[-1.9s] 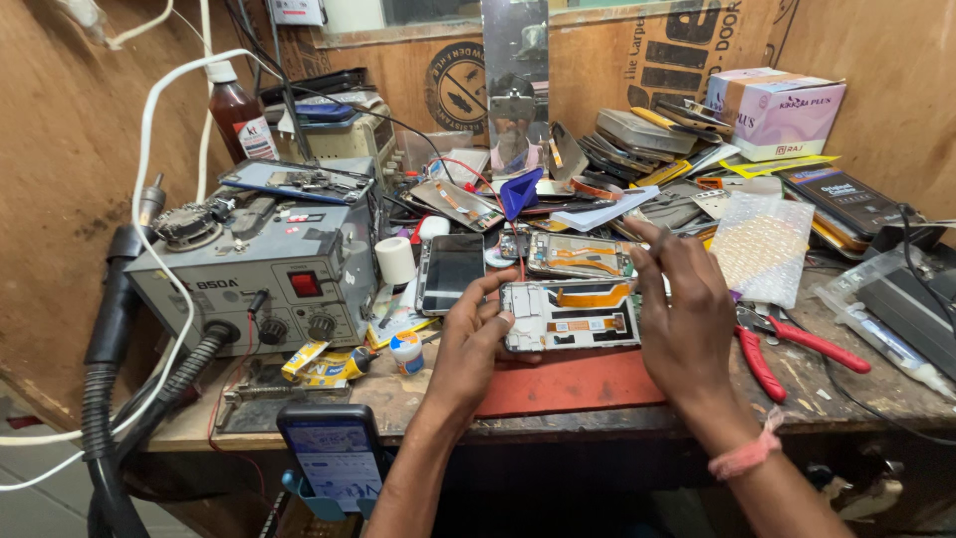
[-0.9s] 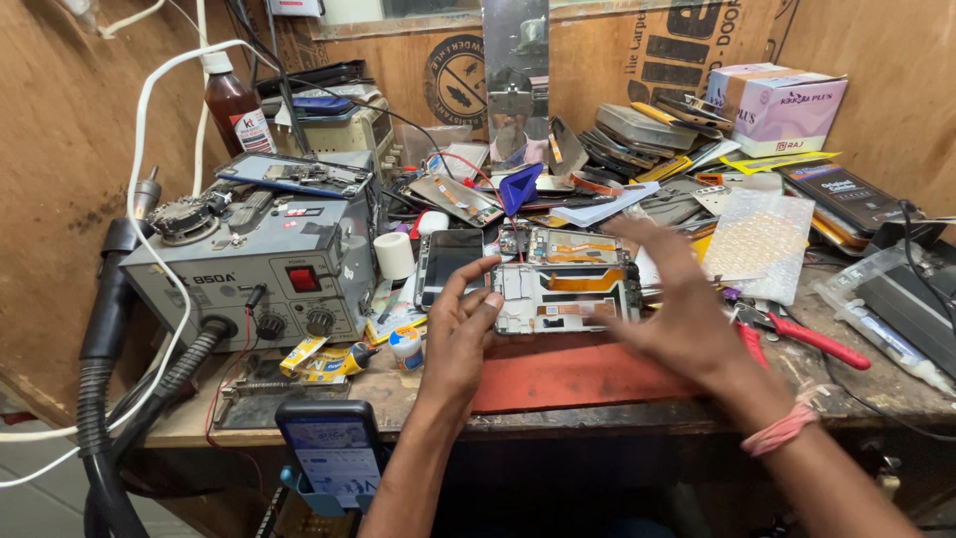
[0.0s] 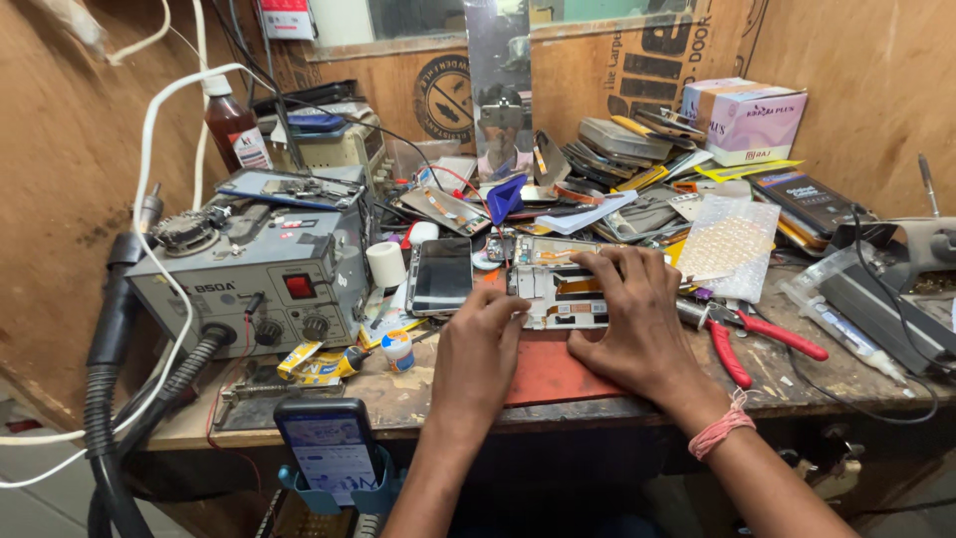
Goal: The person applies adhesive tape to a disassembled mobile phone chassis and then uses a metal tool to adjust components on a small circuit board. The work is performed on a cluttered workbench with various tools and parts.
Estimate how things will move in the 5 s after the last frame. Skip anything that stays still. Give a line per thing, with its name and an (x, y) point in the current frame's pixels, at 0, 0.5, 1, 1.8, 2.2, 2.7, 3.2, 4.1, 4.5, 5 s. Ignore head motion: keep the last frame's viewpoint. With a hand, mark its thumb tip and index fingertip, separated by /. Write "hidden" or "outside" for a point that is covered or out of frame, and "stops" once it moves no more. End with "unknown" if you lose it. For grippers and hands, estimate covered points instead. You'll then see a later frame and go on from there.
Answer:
phone chassis with orange flex cables: (572, 297) (574, 301) (572, 299) (567, 303) (565, 305) (563, 307) (565, 308) (567, 312) stops
left hand: (522, 314)/(524, 300) (504, 321)/(508, 308) (517, 316)/(511, 313) (510, 315)/(507, 304) (503, 311)/(502, 306) (506, 312)/(494, 307) (509, 309)/(497, 306) (518, 318)/(505, 314) (515, 312)/(502, 312) (494, 297)/(483, 292)
right hand: (580, 334)/(580, 254) (577, 333)/(578, 259) (576, 335)/(576, 258) (563, 347)/(596, 225) (650, 283)/(623, 217) (553, 358)/(564, 267) (553, 352)/(565, 272) stops

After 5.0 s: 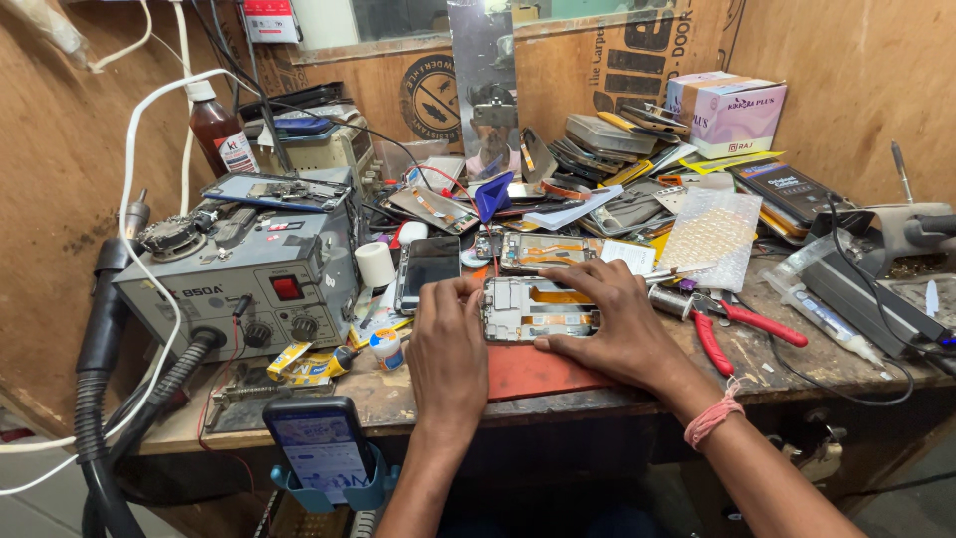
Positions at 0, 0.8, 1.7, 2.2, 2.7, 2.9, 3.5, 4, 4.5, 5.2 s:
phone chassis with orange flex cables: (547, 311) (548, 310) (561, 311) (552, 309) (563, 313) (565, 312) (569, 308) (575, 312) (571, 315) (543, 318)
left hand: (478, 293)/(468, 289) (469, 299)/(466, 299) (556, 308)/(538, 311) (531, 273)/(529, 276) (557, 316)/(558, 311) (561, 287)/(554, 286) (567, 269)/(558, 271) (566, 295)/(558, 288) (547, 303)/(547, 290) (450, 282)/(447, 285)
right hand: (543, 347)/(545, 272) (540, 346)/(553, 275) (553, 336)/(557, 270) (563, 345)/(555, 282) (564, 340)/(554, 271) (563, 338)/(561, 268) (559, 339)/(566, 265) (562, 337)/(560, 257) (564, 341)/(558, 261) (559, 348)/(557, 260)

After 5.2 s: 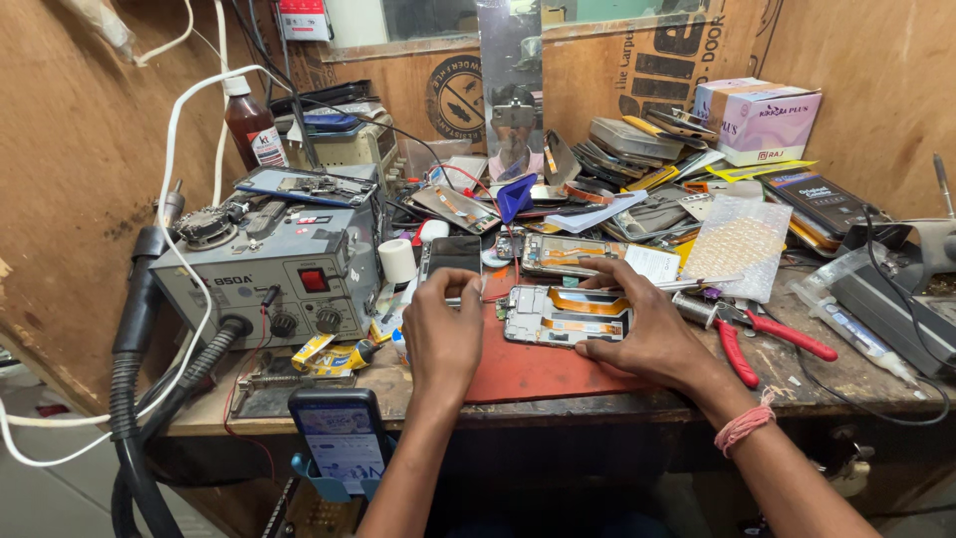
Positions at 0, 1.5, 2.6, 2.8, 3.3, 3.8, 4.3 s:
phone chassis with orange flex cables: (568, 318) (570, 316) (618, 256) (599, 266) (599, 265) (588, 278) (572, 318)
small circuit board: hidden hidden (533, 306) (533, 306) (535, 306) (533, 277) (562, 312)
left hand: (476, 278)/(473, 282) (344, 202)/(337, 191) (508, 299)/(511, 274) (526, 313)/(537, 271) (522, 317)/(520, 295) (520, 282)/(525, 278) (534, 299)/(542, 292)
right hand: (583, 349)/(584, 261) (580, 345)/(586, 259) (614, 291)/(647, 242) (600, 300)/(626, 246) (593, 296)/(628, 248) (585, 303)/(624, 264) (568, 342)/(582, 292)

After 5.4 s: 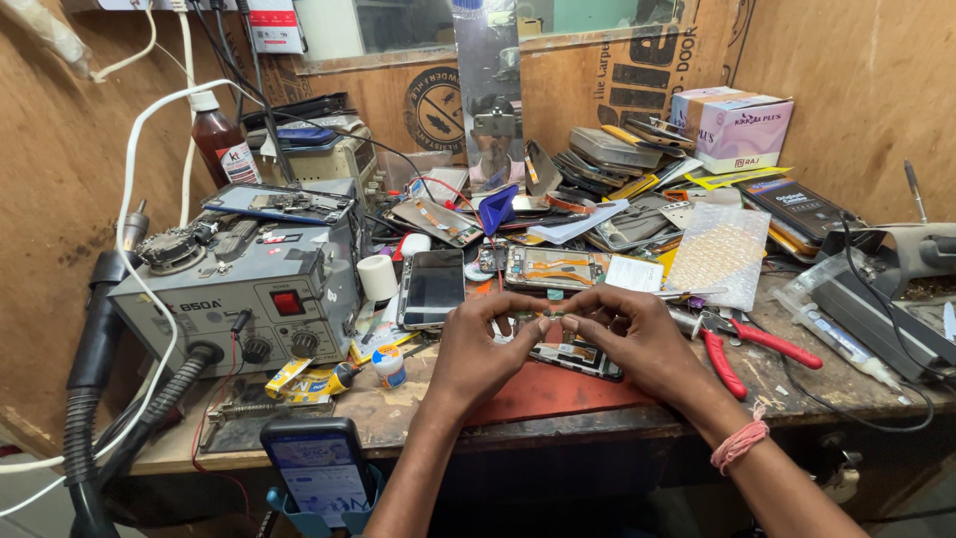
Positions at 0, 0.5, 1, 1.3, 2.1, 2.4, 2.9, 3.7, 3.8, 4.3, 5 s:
small circuit board: (541, 324) (557, 322) (561, 316) (566, 309) (567, 309) (562, 308) (564, 308) (565, 309) (564, 309) (571, 308) (563, 310)
left hand: (547, 324)/(546, 304) (545, 314)/(547, 312) (560, 314)/(562, 303) (558, 309)/(557, 302) (558, 310)/(560, 303) (550, 295)/(560, 299) (554, 301)/(565, 299) (554, 299)/(565, 300) (552, 302)/(558, 305) (557, 308)/(559, 302) (642, 401)/(631, 375)
right hand: (569, 326)/(563, 313) (562, 332)/(562, 317) (569, 324)/(570, 310) (572, 321)/(572, 309) (573, 320)/(573, 309) (572, 320)/(574, 310) (574, 321)/(577, 310) (573, 320)/(576, 309) (574, 322)/(575, 309) (572, 319)/(575, 307) (581, 308)/(575, 296)

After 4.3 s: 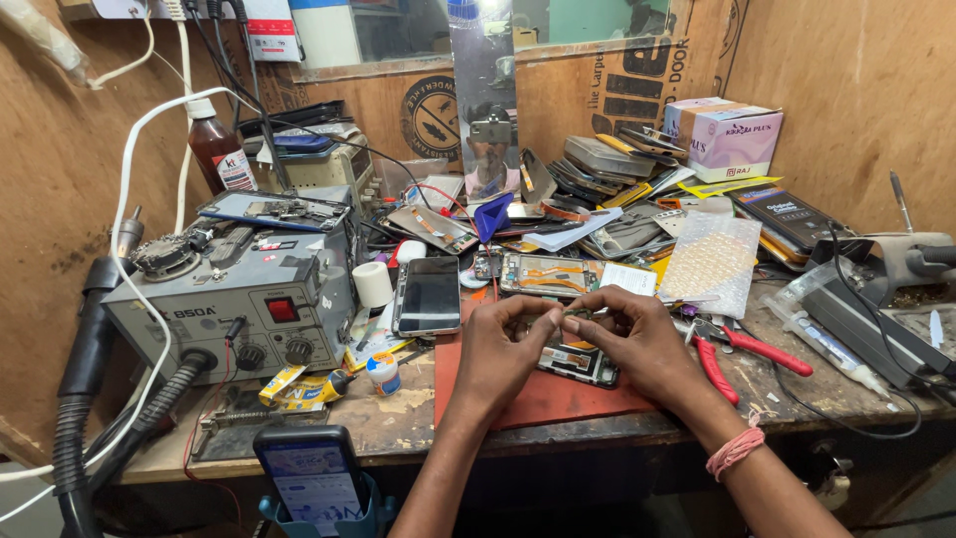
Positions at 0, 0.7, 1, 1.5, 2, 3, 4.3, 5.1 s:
small circuit board: (568, 315) (560, 317) (563, 320) (557, 315) (556, 309) (545, 310) (549, 377) (531, 382)
metal tweezers: (674, 302) (674, 302) (674, 302) hidden hidden hidden (619, 305) (587, 306)
left hand: (554, 315)/(556, 309) (638, 410)/(628, 384) (641, 459)/(642, 422) (598, 414)/(624, 362) (538, 316)/(536, 302) (522, 297)/(540, 295) (541, 336)/(520, 351) (504, 364)/(527, 339)
right hand: (569, 326)/(572, 314) (578, 316)/(571, 303) (581, 315)/(574, 302) (575, 319)/(570, 305) (579, 322)/(575, 291) (578, 319)/(573, 316) (678, 298)/(664, 265) (607, 321)/(607, 303)

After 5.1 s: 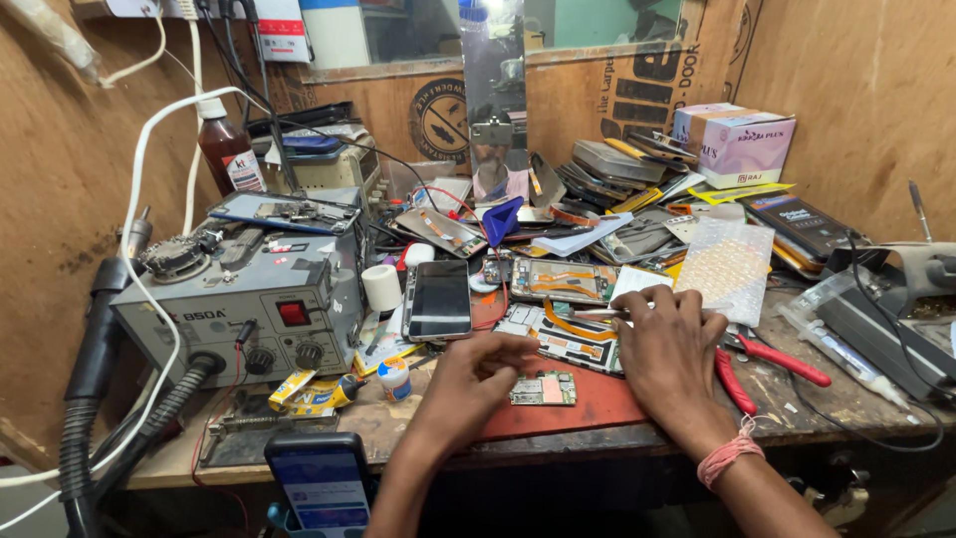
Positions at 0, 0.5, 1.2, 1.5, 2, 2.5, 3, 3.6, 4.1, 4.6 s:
small circuit board: (542, 389) (543, 390) (548, 384) (545, 383) (547, 387) (552, 387) (550, 382) (547, 390) (563, 385) (563, 385)
metal tweezers: (600, 312) (654, 270) (704, 272) (704, 287) (650, 284) (550, 440) hidden hidden outside (591, 344)
left hand: (515, 371)/(538, 345) (525, 399)/(531, 339) (552, 407)/(536, 349) (552, 395)/(530, 356) (537, 397)/(532, 359) (533, 409)/(536, 363) (538, 404)/(537, 354) outside/(593, 537) (594, 495)/(577, 494) (594, 402)/(567, 399)
right hand: (618, 327)/(619, 309) (650, 283)/(664, 273) (715, 273)/(715, 267) (721, 278)/(707, 276) (655, 282)/(656, 334) (601, 323)/(586, 341) (562, 386)/(575, 377) (574, 371)/(584, 372) (588, 354)/(586, 382) (593, 345)/(575, 354)

